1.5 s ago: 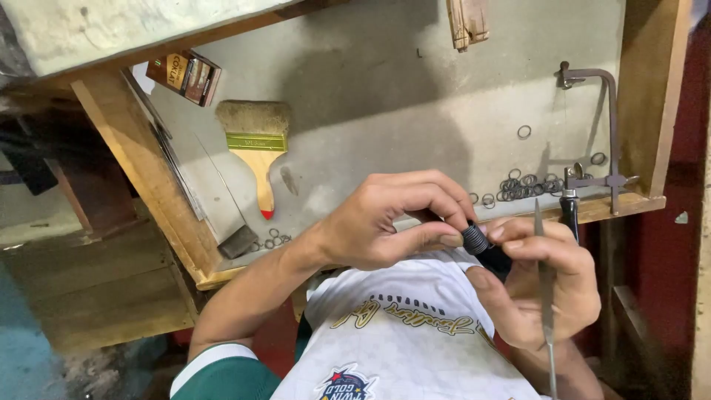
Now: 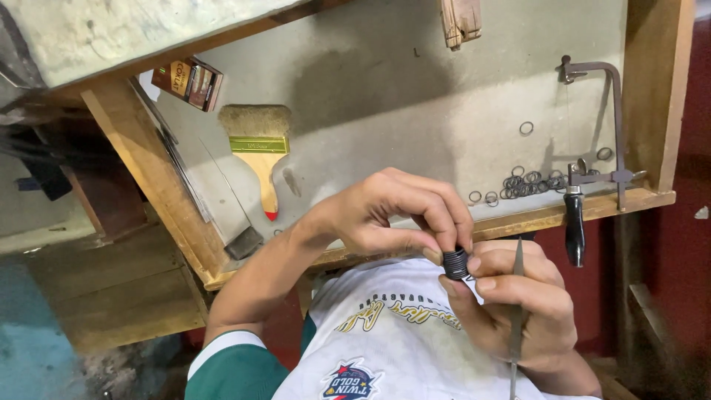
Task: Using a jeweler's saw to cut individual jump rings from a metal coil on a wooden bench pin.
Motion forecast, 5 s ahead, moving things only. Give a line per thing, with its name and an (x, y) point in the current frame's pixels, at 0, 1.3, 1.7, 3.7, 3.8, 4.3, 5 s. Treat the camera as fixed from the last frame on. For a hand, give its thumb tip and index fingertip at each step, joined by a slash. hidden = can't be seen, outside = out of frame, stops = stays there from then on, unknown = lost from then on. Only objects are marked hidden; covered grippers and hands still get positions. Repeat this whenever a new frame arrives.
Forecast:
dark metal wire coil: (455, 263) (470, 233) (484, 220) (426, 152) (425, 154) (454, 142) (456, 111)
slim metal needle file: (517, 311) (521, 292) (542, 273) hidden hidden hidden hidden
jeweler's saw with black handle: (618, 133) (618, 133) (618, 133) (618, 133) (618, 133) (615, 123) (607, 72)
left hand: (438, 250)/(445, 251) (457, 228)/(461, 227) outside (413, 155)/(426, 139) (413, 161)/(425, 147) (443, 147)/(453, 136) (448, 108)/(454, 95)
right hand: (453, 285)/(496, 287) (469, 250)/(514, 246) (488, 238)/(533, 231) unknown

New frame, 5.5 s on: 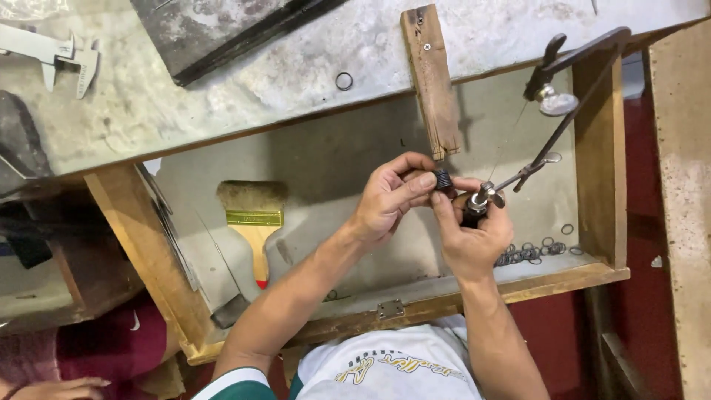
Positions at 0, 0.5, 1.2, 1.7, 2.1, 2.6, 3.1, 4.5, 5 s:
jeweler's saw with black handle: (561, 128) (568, 126) (564, 135) (566, 161) (579, 144) (581, 151) (520, 178) (490, 170) (472, 185)
left hand: (432, 176)/(437, 164) (427, 166)/(431, 160) (429, 161)/(434, 159) (428, 158)/(433, 161) (431, 156)/(432, 149) (433, 165)/(440, 157) (427, 168)/(432, 161) stops
right hand: (442, 189)/(461, 181) (441, 174)/(458, 169) (440, 172)/(457, 169) (438, 171)/(457, 167) (443, 168)/(461, 170) (460, 188)/(478, 178) (464, 230)/(473, 201) (453, 211)/(458, 185) (442, 231)/(452, 207)

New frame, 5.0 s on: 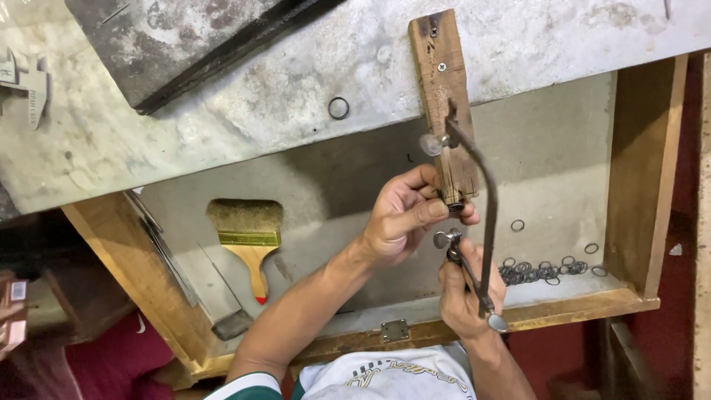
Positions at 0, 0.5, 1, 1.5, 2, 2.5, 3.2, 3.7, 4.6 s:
dark metal wire coil: (454, 208) (455, 205) (454, 207) (452, 206) (453, 205) (452, 203) (448, 199) (450, 199) (443, 198)
jeweler's saw with black handle: (491, 217) (474, 217) (465, 218) (464, 218) (465, 214) (465, 218) (463, 208) (461, 221) (457, 202)
left hand: (444, 208)/(449, 192) (444, 208)/(447, 192) (444, 206)/(443, 193) (444, 207)/(452, 188) (445, 206)/(451, 189) (443, 205)/(450, 185) (442, 200)/(446, 185) (441, 201)/(447, 187) (434, 192)/(442, 179)
right hand: (455, 263)/(467, 243) (456, 274)/(469, 247) (457, 281)/(470, 253) (456, 284)/(468, 255) (454, 282)/(469, 250) (456, 290)/(467, 258) (454, 286)/(466, 253) (454, 292)/(468, 258) (452, 271)/(459, 240)

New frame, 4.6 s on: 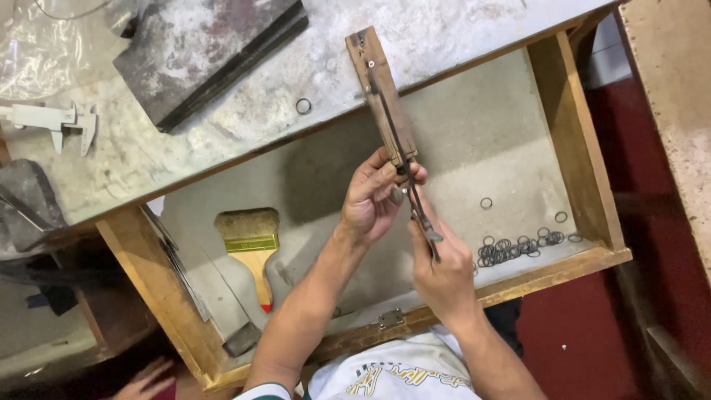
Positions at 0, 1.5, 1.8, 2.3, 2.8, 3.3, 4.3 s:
jeweler's saw with black handle: (404, 161) (406, 160) (400, 148) (411, 185) (406, 165) (406, 159) (401, 150)
right hand: (411, 221)/(412, 193) (415, 227)/(416, 196) (411, 218)/(413, 187) (420, 235)/(421, 204) (416, 227)/(416, 197) stops

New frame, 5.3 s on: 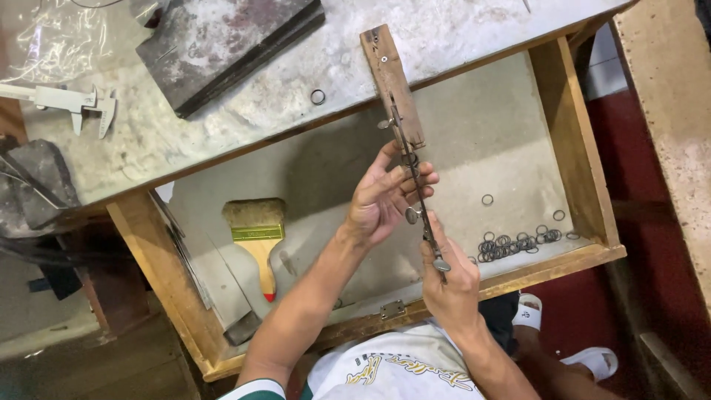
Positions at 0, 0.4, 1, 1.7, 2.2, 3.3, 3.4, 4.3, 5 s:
jeweler's saw with black handle: (417, 183) (447, 203) (457, 234) (536, 181) (617, 173) hidden hidden hidden hidden
jeweler's saw with gray frame: hidden hidden hidden hidden outside outside outside (586, 173) (590, 173)
small dark jump ring: hidden (429, 238) (433, 255) hidden hidden hidden hidden hidden (455, 260)
left hand: (402, 173)/(405, 145) (413, 239)/(425, 221) (426, 259)/(424, 254) (456, 259)/(447, 258) (451, 265)/(441, 266) (447, 256)/(443, 255) (447, 255)/(442, 254) (443, 250)/(440, 250) (457, 270)/(455, 260)
right hand: (423, 248)/(432, 217) (433, 275)/(438, 244) (441, 292)/(441, 264) (495, 275)/(516, 263) (591, 254)/(615, 242) (567, 83)/(577, 75) (521, 32)/(551, 30) (563, 245)/(525, 220) (558, 243)/(523, 219)

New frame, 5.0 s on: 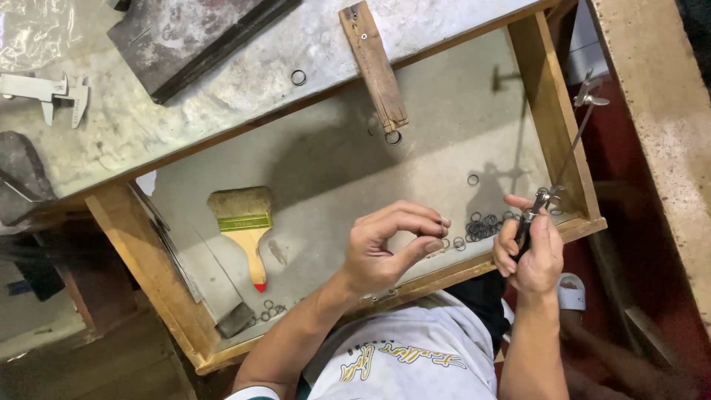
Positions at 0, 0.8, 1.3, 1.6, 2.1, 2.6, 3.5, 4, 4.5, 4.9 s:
dark metal wire coil: (392, 137) (392, 137) (392, 137) (392, 137) (392, 137) (407, 141) (428, 241) (434, 250) stops
jeweler's saw with gray frame: (573, 144) (579, 144) (586, 142) (542, 157) (520, 163) stops
single dark jump ring: (298, 78) (298, 78) (298, 78) (298, 78) (334, 128) (365, 172) (417, 242) (424, 250) stops
left hand: (446, 241)/(444, 231) (458, 239)/(459, 230) (444, 206)/(439, 197) (323, 111)/(307, 89) (339, 136)/(335, 130) (368, 182)/(365, 174) (417, 255)/(415, 244) (422, 260)/(421, 252) stops
right hand: (545, 215)/(510, 194) (546, 217)/(512, 196) (528, 219)/(505, 198) (514, 237)/(533, 220) (448, 178)/(466, 169) (401, 153)/(413, 134) (435, 253)/(447, 223) (442, 260)/(448, 238) stops

